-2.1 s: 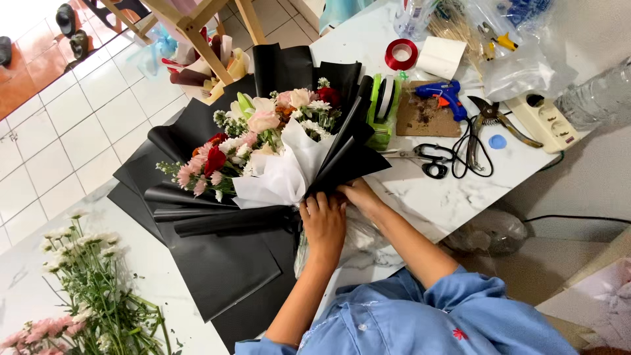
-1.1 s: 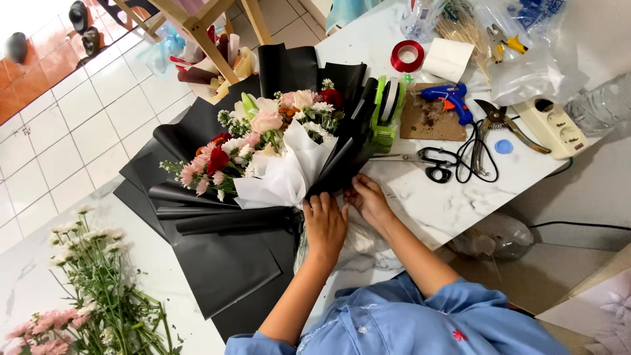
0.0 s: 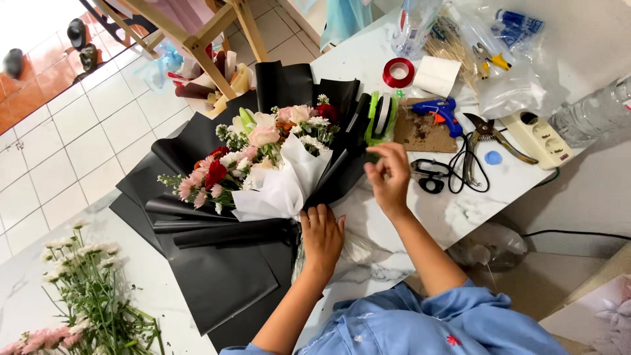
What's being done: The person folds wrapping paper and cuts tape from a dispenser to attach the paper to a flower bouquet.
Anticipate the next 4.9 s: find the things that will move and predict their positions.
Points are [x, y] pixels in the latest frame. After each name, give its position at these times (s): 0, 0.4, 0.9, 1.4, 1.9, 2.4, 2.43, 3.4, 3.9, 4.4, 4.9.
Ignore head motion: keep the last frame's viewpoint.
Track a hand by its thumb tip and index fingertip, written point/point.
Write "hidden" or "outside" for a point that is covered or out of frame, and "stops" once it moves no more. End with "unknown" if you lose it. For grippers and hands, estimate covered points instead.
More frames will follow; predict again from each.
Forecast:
folded black wrapping paper: [344, 158] [334, 163] [340, 157] [341, 157] [340, 157] [340, 157] [340, 157] [341, 155] [347, 143] [338, 164] [344, 155]
strip of clear tape: hidden hidden hidden [380, 154] [375, 176] [380, 165] [379, 163] [381, 168] [297, 182] [325, 111] [258, 238]
right hand: [367, 159]/[370, 149] [329, 129]/[334, 131] [380, 134]/[377, 137] [381, 163]/[380, 158] [373, 185]/[372, 184] [378, 168]/[384, 159] [377, 166]/[383, 158] [385, 167]/[384, 163] [307, 187]/[300, 178] [330, 113]/[330, 107] [264, 236]/[256, 238]

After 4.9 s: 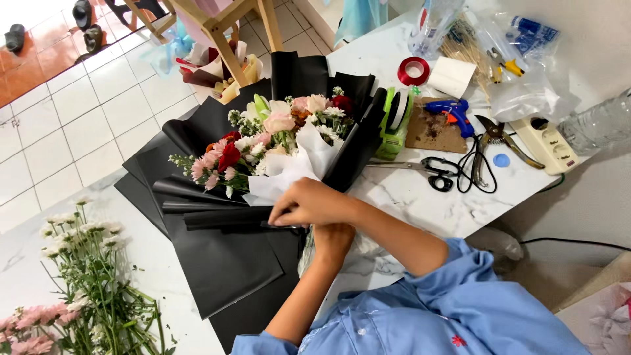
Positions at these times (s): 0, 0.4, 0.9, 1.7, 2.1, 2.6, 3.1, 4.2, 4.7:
strip of clear tape: [271, 223] [338, 199] [328, 199] [327, 200] [340, 200] [327, 208] [321, 201] hidden hidden
left hand: [350, 210]/[336, 203] [352, 210]/[335, 200] [344, 213]/[335, 208] [344, 212]/[329, 205] [344, 211]/[331, 203] [341, 213]/[331, 205] [340, 211]/[323, 200] [342, 213]/[332, 204] [344, 211]/[332, 204]
right hand: [277, 221]/[269, 222] [343, 203]/[341, 196] [329, 199]/[329, 198] [323, 197]/[344, 193] [345, 203]/[348, 196] [330, 210]/[328, 208] [321, 199]/[334, 198] [336, 203]/[337, 200] [335, 204]/[333, 203]

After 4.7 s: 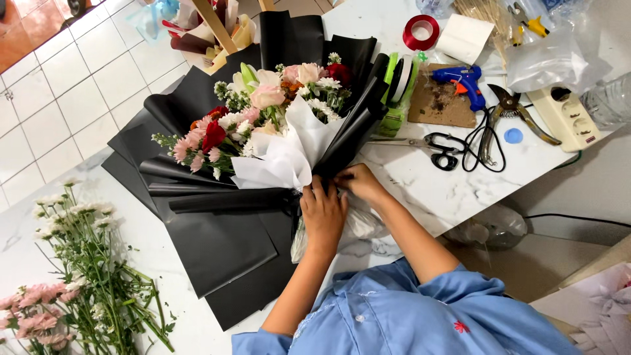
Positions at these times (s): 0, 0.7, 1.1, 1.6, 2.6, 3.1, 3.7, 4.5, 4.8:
left hand: [343, 191]/[330, 183] [353, 207]/[336, 188] [345, 192]/[331, 181] [308, 177]/[308, 185] [303, 184]/[300, 198] [308, 185]/[302, 196] [303, 189]/[306, 196] [326, 207]/[322, 185] [328, 197]/[330, 184]
right hand: [334, 181]/[332, 180] [334, 177]/[331, 180] [337, 174]/[333, 177] [339, 172]/[338, 173] [335, 172]/[346, 177] [336, 180]/[336, 185] [312, 181]/[313, 174] [332, 192]/[329, 177] [340, 189]/[329, 175]

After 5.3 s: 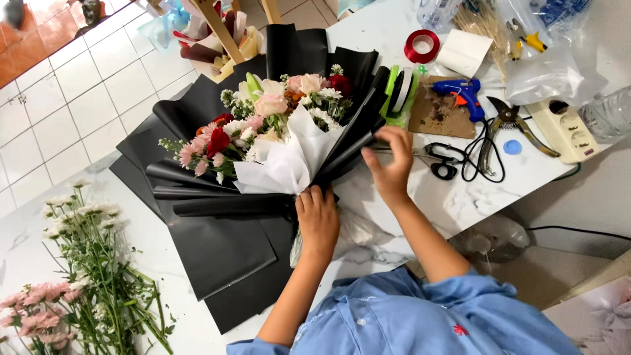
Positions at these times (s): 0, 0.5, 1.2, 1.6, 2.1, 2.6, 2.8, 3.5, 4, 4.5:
left hand: [327, 199]/[327, 191] [325, 200]/[328, 192] [333, 206]/[330, 194] [311, 194]/[308, 187] [313, 188]/[309, 191] [315, 187]/[315, 188] [315, 186]/[315, 184] [317, 185]/[317, 186] [317, 189]/[309, 184] [317, 186]/[316, 185]
right hand: [362, 146]/[374, 137] [396, 91]/[383, 103] [337, 201]/[326, 193] [333, 202]/[319, 188] [327, 211]/[321, 190] [334, 202]/[324, 185] [334, 202]/[324, 185] stops

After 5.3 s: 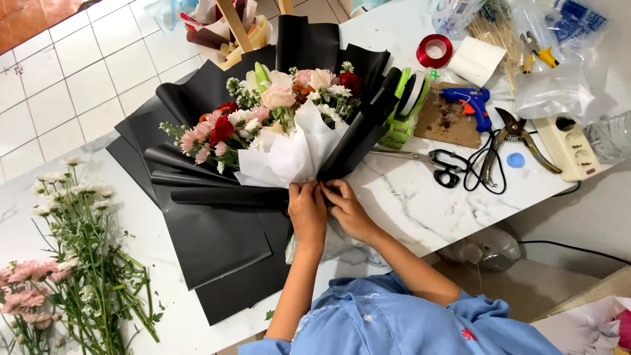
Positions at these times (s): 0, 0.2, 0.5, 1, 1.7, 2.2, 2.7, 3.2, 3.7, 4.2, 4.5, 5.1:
left hand: [314, 186]/[314, 182] [316, 189]/[315, 185] [316, 191]/[317, 188] [321, 203]/[322, 196] [324, 208]/[328, 190] [323, 208]/[322, 189] [325, 208]/[323, 189] [323, 206]/[323, 191] [330, 209]/[328, 192] [332, 199]/[327, 197] stops
right hand: [333, 208]/[318, 185] [334, 204]/[320, 185] [334, 205]/[320, 185] [333, 207]/[317, 189] [339, 201]/[325, 183] [337, 191]/[328, 179] [319, 168]/[322, 172] [346, 190]/[337, 185] [339, 200]/[327, 182] [344, 195]/[338, 178] [356, 151]/[378, 134] [433, 130]/[432, 125]

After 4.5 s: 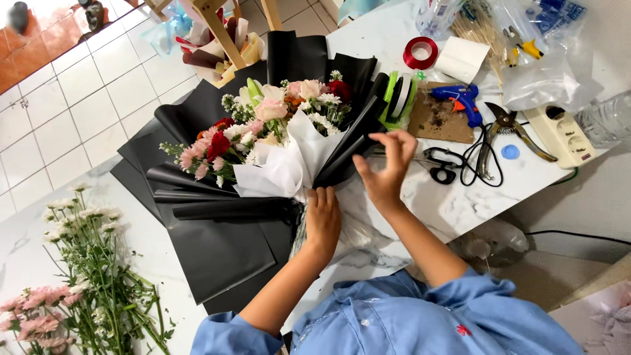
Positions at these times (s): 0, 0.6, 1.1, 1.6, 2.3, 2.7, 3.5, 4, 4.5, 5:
strip of clear tape: hidden hidden hidden [398, 143] [391, 161] [396, 148] [386, 158] [311, 191] [302, 193] [302, 191]
right hand: [351, 155]/[371, 136] [426, 129]/[424, 124] [397, 137]/[397, 136] [400, 150]/[396, 147] [388, 173]/[397, 158] [397, 151]/[401, 141] [392, 162]/[387, 157] [316, 189]/[313, 188] [304, 187]/[307, 190] [303, 188]/[296, 174]

